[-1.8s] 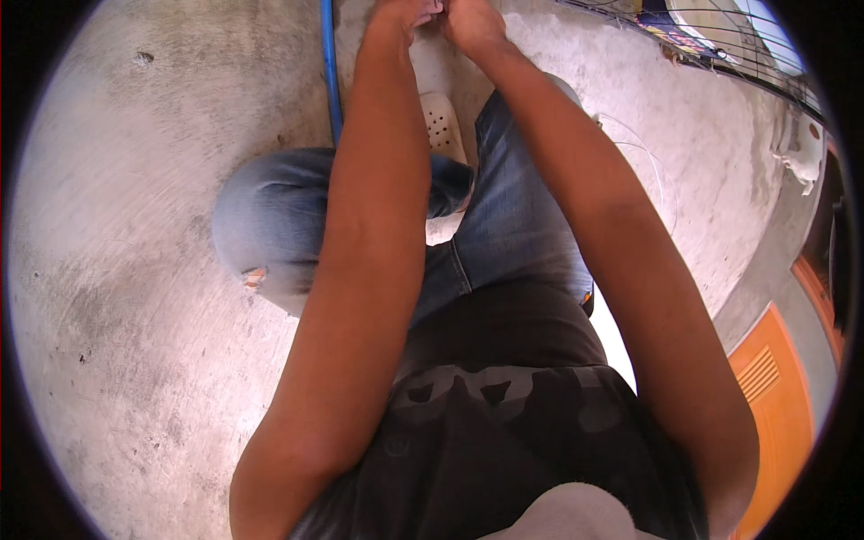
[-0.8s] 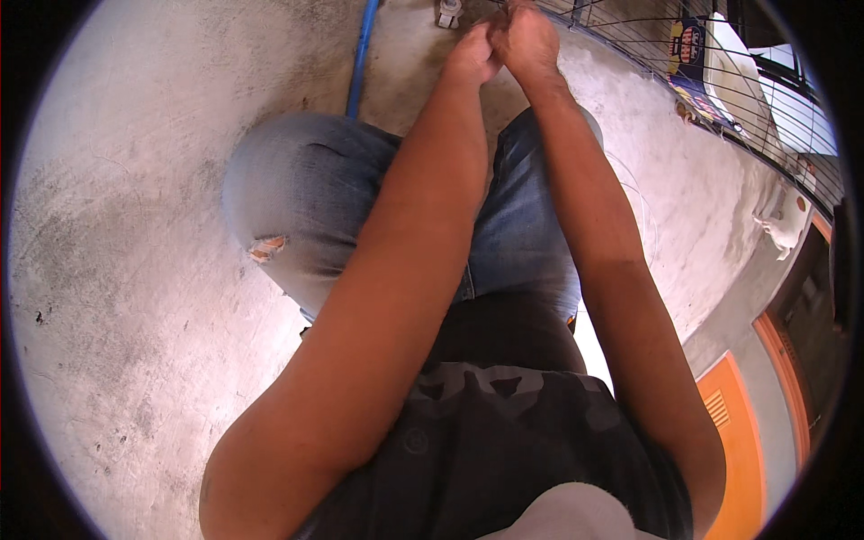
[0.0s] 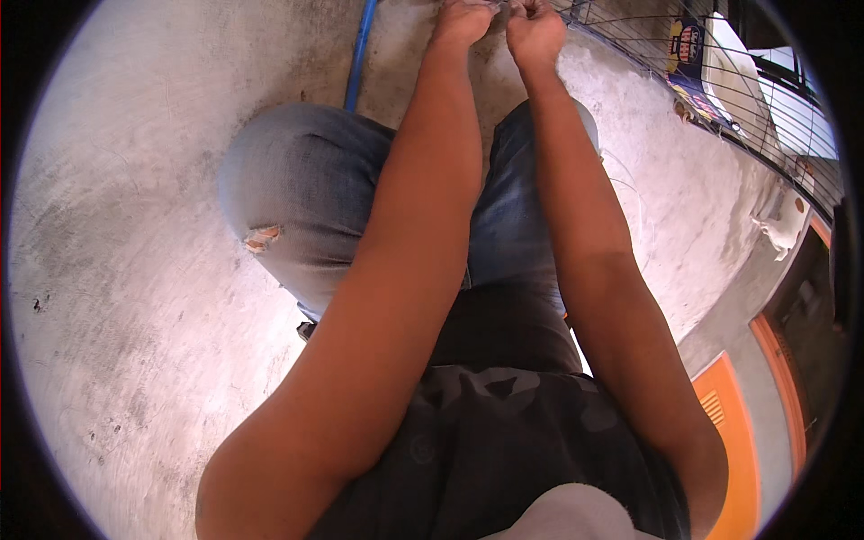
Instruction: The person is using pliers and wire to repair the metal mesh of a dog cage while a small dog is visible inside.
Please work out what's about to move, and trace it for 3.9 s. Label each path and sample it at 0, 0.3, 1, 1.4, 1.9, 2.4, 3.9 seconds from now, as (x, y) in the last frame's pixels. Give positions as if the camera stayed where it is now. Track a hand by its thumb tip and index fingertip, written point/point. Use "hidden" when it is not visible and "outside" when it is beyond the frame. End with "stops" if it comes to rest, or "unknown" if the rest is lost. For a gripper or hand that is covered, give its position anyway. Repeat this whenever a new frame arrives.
pliers with orange and blue handles: hidden (615, 174) (615, 174) (615, 174) (620, 191) (660, 174) (523, 83)
left hand: (488, 5)/(479, 10) (477, 15)/(468, 15) outside outside/(478, 1) outside outside/(473, 4) (507, 49)/(512, 47)
right hand: (515, 6)/(519, 6) (511, 22)/(509, 18) (502, 6)/(493, 9) (562, 195)/(580, 199) (549, 188)/(559, 198) (609, 179)/(614, 174) (504, 86)/(498, 85)

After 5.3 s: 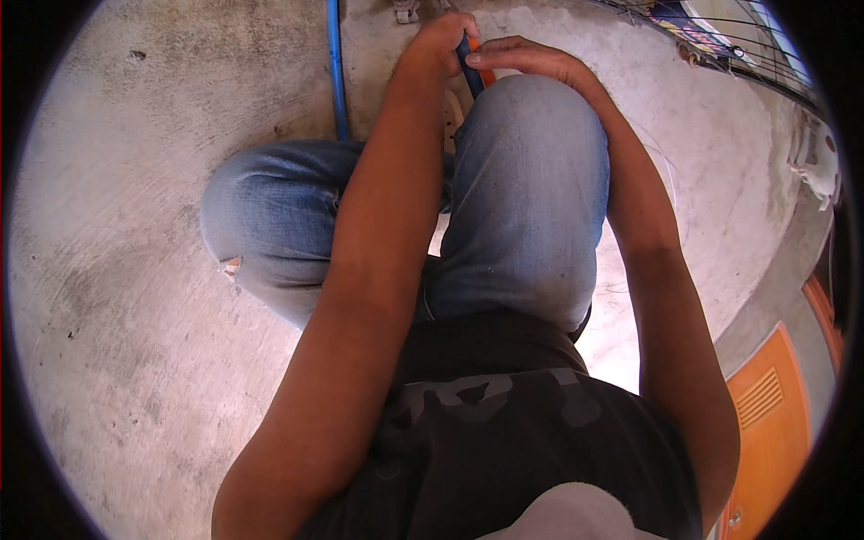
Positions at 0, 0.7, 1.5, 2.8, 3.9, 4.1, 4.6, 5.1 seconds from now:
pliers with orange and blue handles: (470, 54) (482, 56) (468, 48) (476, 41) (483, 49) (475, 62) (483, 38) (488, 67)
left hand: (476, 30)/(478, 32) (482, 24)/(485, 19) (467, 16)/(481, 30) outside/(481, 15) (486, 7)/(487, 22) (470, 12)/(468, 21) outside/(485, 9) (481, 19)/(484, 24)
right hand: (470, 65)/(472, 64) (478, 87)/(483, 62) (475, 90)/(461, 80) (489, 68)/(470, 74) (485, 78)/(478, 88) (475, 89)/(469, 79) (507, 74)/(483, 67) (478, 90)/(488, 77)

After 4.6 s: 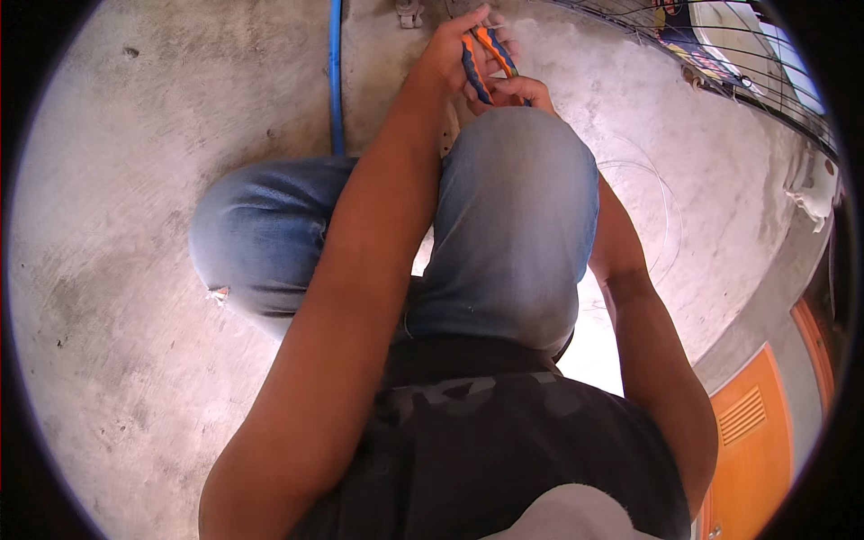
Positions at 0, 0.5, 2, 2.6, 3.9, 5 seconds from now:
pliers with orange and blue handles: (485, 51) (487, 80) (494, 52) (488, 44) (494, 73) (488, 41)
left hand: (484, 4)/(489, 22) (483, 30)/(486, 35) (498, 20)/(491, 38) outside outside outside
right hand: (506, 91)/(482, 82) (476, 104)/(487, 91) (496, 71)/(494, 87) (492, 62)/(489, 80) (535, 98)/(537, 93) (507, 58)/(545, 32)

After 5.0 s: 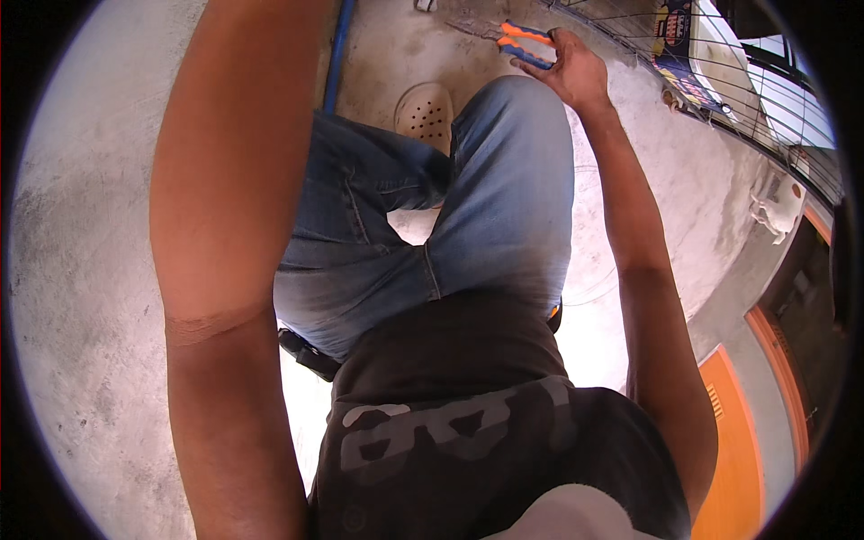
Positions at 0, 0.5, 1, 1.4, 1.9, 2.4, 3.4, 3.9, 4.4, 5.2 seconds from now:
pliers with orange and blue handles: (513, 38) (531, 32) (521, 35) (517, 17) (531, 88) (523, 75) stops
right hand: (519, 58)/(555, 41) (523, 54)/(558, 48) (514, 57)/(550, 49) (509, 36)/(535, 43) (536, 119)/(547, 117) (534, 119)/(537, 121) (610, 35)/(608, 44) (612, 38)/(614, 42) (572, 96)/(572, 95) (693, 46)/(688, 49)

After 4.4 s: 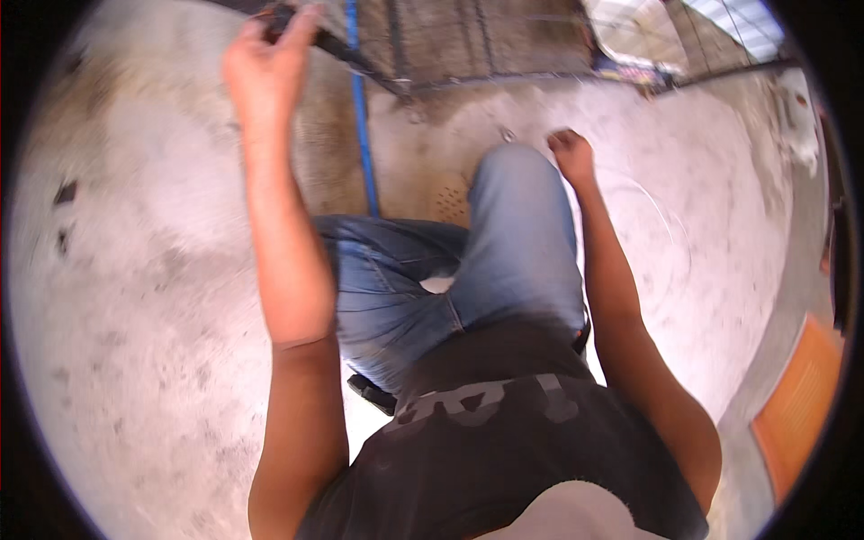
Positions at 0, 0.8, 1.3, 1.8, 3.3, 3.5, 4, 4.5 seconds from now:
left hand: (318, 7)/(288, 16) (369, 11)/(310, 23) (364, 6)/(303, 19) (362, 3)/(295, 15) (379, 13)/(306, 24) (389, 21)/(319, 28) (398, 15)/(317, 11) (384, 16)/(312, 7)
right hand: (549, 137)/(552, 137) (571, 35)/(575, 38) (481, 25)/(488, 25) unknown

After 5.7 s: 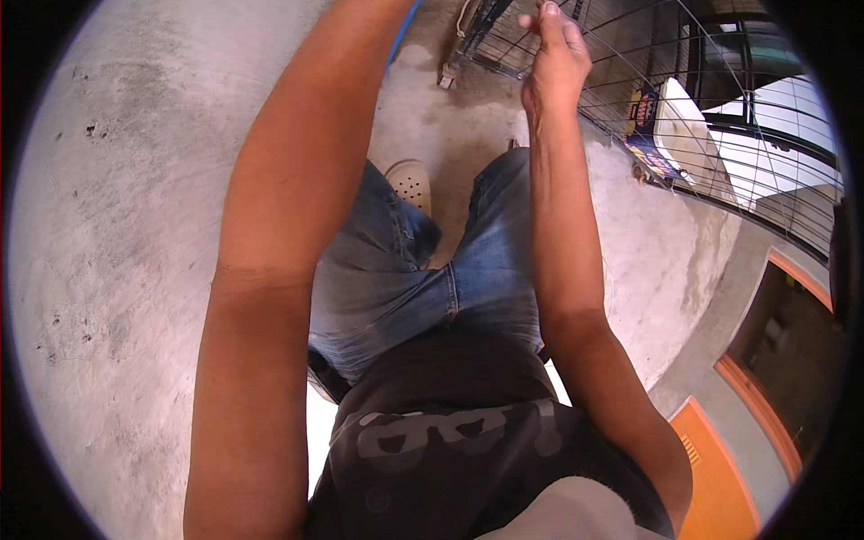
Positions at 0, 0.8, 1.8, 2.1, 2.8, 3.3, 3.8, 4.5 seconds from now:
long curved silver wire: hidden hidden (604, 253) (607, 270) (755, 275) hidden hidden hidden
left hand: outside outside outside (553, 5)/outside (560, 14)/outside outside unknown
right hand: (550, 8)/(533, 7) (549, 12)/(534, 8) (560, 231)/(565, 231) (584, 239)/(587, 232) (723, 248)/(721, 236) (816, 229)/(820, 197) unknown

